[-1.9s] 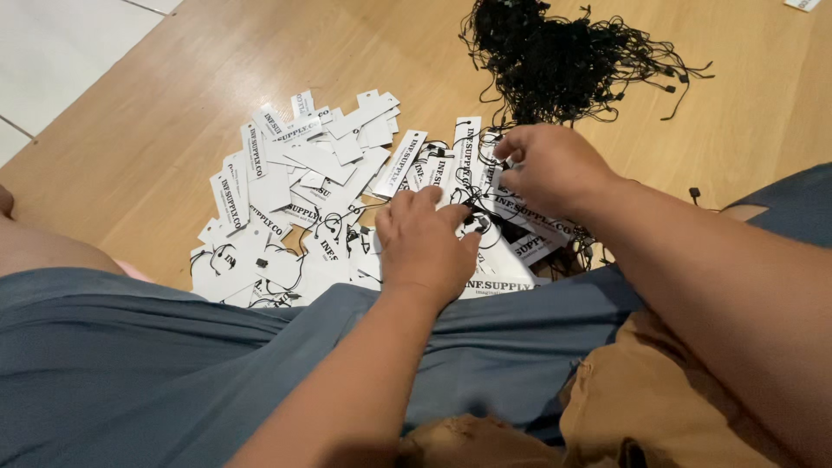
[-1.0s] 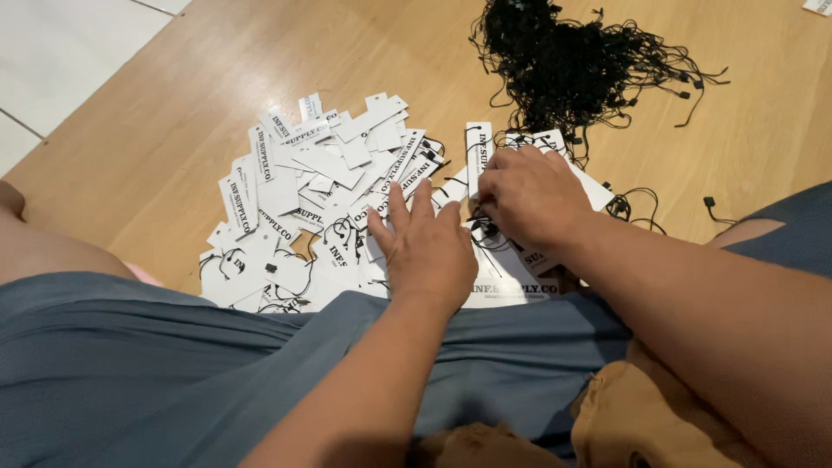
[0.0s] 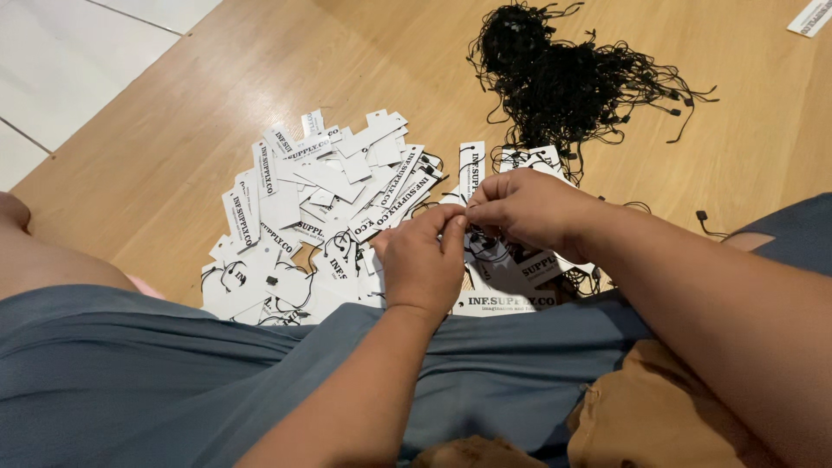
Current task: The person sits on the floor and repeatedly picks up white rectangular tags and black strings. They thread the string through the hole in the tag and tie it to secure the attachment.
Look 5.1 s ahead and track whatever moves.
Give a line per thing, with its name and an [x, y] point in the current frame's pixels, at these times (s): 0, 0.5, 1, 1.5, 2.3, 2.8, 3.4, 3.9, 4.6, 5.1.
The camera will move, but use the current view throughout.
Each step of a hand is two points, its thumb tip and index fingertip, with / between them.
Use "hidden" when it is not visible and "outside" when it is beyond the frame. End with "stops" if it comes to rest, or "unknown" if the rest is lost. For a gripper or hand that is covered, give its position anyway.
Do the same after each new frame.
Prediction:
white printed hang tag: [330, 181] [330, 181] [330, 181] [330, 181] [303, 178] [412, 177] [420, 185] [414, 193] [440, 223] [440, 272]
white printed hang tag: [455, 224] [466, 257] [491, 267] [494, 271] [489, 273] [491, 270] [492, 272] [487, 271] [489, 271] hidden
black tag string: [469, 218] [468, 245] [466, 218] [470, 204] [474, 197] [480, 200] [471, 189] [462, 186] [466, 218] [452, 216]
left hand: [460, 219]/[464, 216] [449, 213]/[448, 222] [419, 210]/[405, 199] [402, 213]/[359, 195] [366, 209]/[348, 200] [353, 190]/[358, 184] [365, 201]/[365, 198] [361, 207]/[366, 203] [468, 227]/[450, 217] [442, 220]/[452, 237]
right hand: [467, 217]/[473, 225] [447, 231]/[423, 210] [451, 183]/[455, 190] [460, 171]/[467, 170] [477, 150]/[474, 163] [468, 156]/[476, 163] [468, 174]/[467, 176] [464, 173]/[459, 180] [459, 210]/[461, 219] [445, 230]/[442, 221]

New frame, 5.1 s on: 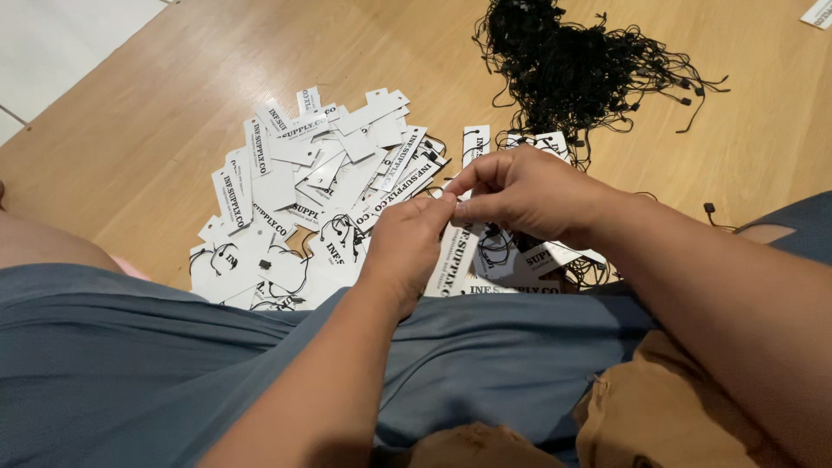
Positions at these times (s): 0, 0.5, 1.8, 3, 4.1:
white printed hang tag: [452, 257] [458, 260] [494, 200] [500, 176] [485, 232]
white printed hang tag: hidden hidden [503, 257] [548, 165] [474, 236]
black tag string: [456, 202] [468, 204] [496, 159] [500, 163] [453, 168]
left hand: [445, 206]/[455, 224] [476, 229]/[475, 221] [456, 210]/[424, 154] [452, 201]/[454, 199] [447, 173]/[457, 180]
right hand: [450, 216]/[447, 206] [453, 187]/[447, 190] [471, 138]/[459, 128] [538, 116]/[538, 129] [484, 143]/[479, 146]

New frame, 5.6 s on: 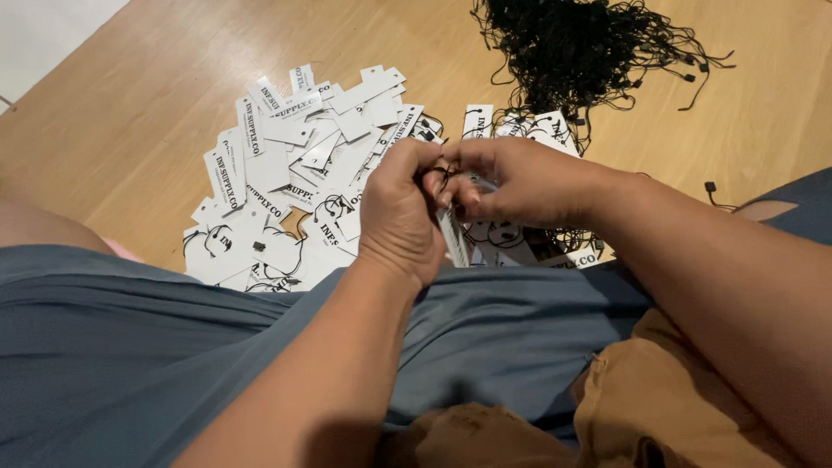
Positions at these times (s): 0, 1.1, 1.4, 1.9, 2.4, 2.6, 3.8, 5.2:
white printed hang tag: [452, 234] [461, 156] [469, 143] [473, 145] [535, 78] [569, 62] [473, 144] [468, 185]
black tag string: [447, 172] [409, 145] [445, 146] [442, 146] [460, 129] [408, 195] hidden hidden
left hand: [437, 149]/[428, 186] [406, 168]/[419, 169] [446, 162]/[445, 156] [458, 145]/[456, 157] [410, 184]/[430, 200] [366, 196]/[370, 203] [451, 131]/[432, 158] [413, 170]/[427, 170]
right hand: [468, 211]/[424, 171] [520, 186]/[521, 169] [460, 161]/[450, 154] [471, 137]/[466, 134] [534, 97]/[525, 99] [572, 91]/[562, 89] [468, 173]/[463, 167] [572, 176]/[557, 168]

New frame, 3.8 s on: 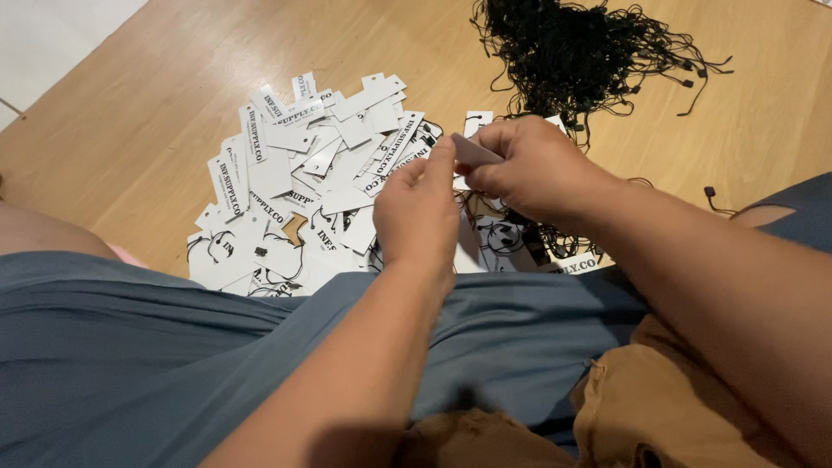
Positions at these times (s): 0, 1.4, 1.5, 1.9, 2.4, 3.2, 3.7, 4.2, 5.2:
white printed hang tag: [476, 152] [472, 192] [491, 195] [497, 207] [518, 210] [505, 247] [513, 249] [497, 249] [497, 247]
black tag string: hidden [530, 160] [522, 164] hidden hidden [534, 189] [517, 186] [501, 183] [487, 189]
left hand: [454, 139]/[435, 165] [417, 177]/[431, 177] [440, 171]/[455, 171] [457, 172]/[475, 156] [485, 173]/[503, 159] [486, 183]/[487, 194] [504, 171]/[518, 193] [488, 179]/[474, 196] [481, 193]/[493, 196]
right hand: [471, 180]/[467, 174] [575, 183]/[560, 175] [526, 172]/[520, 158] [475, 190]/[472, 154] [504, 182]/[491, 150] [549, 179]/[536, 192] [507, 180]/[513, 192] [494, 186]/[500, 197] [474, 189]/[469, 174]

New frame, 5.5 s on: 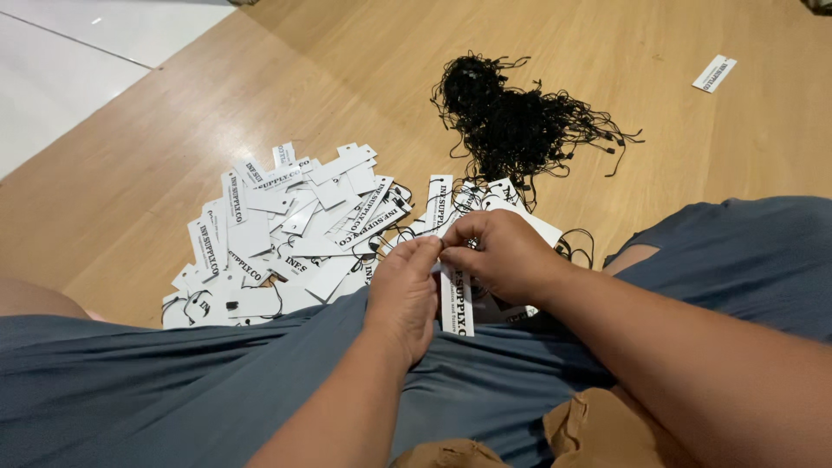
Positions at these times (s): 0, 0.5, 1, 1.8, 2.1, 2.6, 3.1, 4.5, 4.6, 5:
white printed hang tag: [456, 294] [437, 283] [452, 290] [435, 274] [436, 292] [439, 284] [439, 290] [441, 283] stops
black tag string: [442, 244] [438, 226] [464, 244] [443, 245] [442, 239] [446, 247] [437, 244] stops
left hand: [441, 236]/[438, 237] [439, 246]/[434, 243] [428, 246]/[418, 237] [437, 233]/[448, 235] [442, 218]/[442, 235] [437, 226]/[464, 246] [431, 216]/[444, 233] [417, 224]/[455, 238] [419, 216]/[448, 231] [421, 221]/[445, 238]
right hand: [444, 249]/[440, 251] [459, 203]/[470, 207] [460, 263]/[460, 248] [441, 246]/[440, 250] [442, 257]/[450, 265] [438, 266]/[443, 269] [444, 259]/[446, 263] [442, 258]/[448, 265] [440, 250]/[448, 258] [437, 255]/[444, 260]

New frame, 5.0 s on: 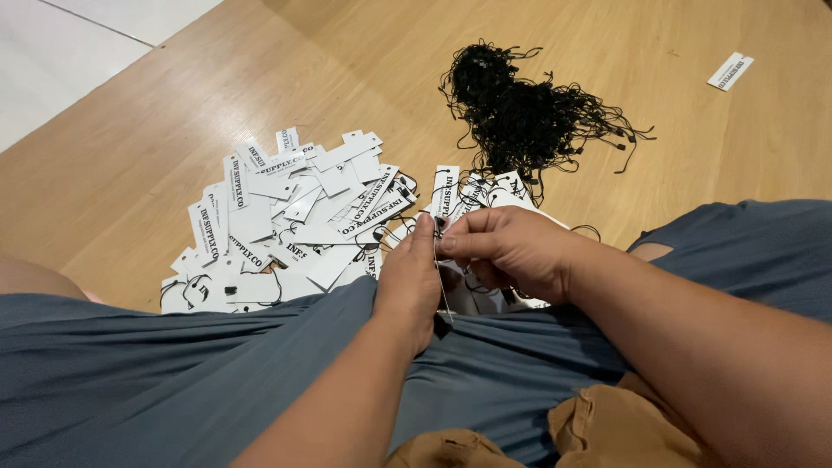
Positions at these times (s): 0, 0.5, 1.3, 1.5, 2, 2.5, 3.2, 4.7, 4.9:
white printed hang tag: [441, 273] [447, 278] [511, 196] [501, 198] hidden hidden hidden hidden hidden
white printed hang tag: hidden [339, 233] [365, 211] [371, 206] [358, 201] [434, 201] [394, 216] [443, 235] [445, 236]
left hand: [428, 211]/[450, 229] [438, 205]/[444, 222] [353, 244]/[344, 232] [348, 240]/[345, 237] [334, 206]/[341, 200] [406, 213]/[415, 192] [385, 216]/[385, 206] [436, 232]/[439, 214] [437, 233]/[442, 216]
right hand: [442, 247]/[449, 252] [449, 243]/[462, 248] [520, 177]/[540, 169] [503, 183]/[511, 178] [484, 196]/[491, 191] [450, 206]/[451, 183] [463, 213]/[466, 217] [469, 170]/[456, 193] [461, 212]/[461, 214]

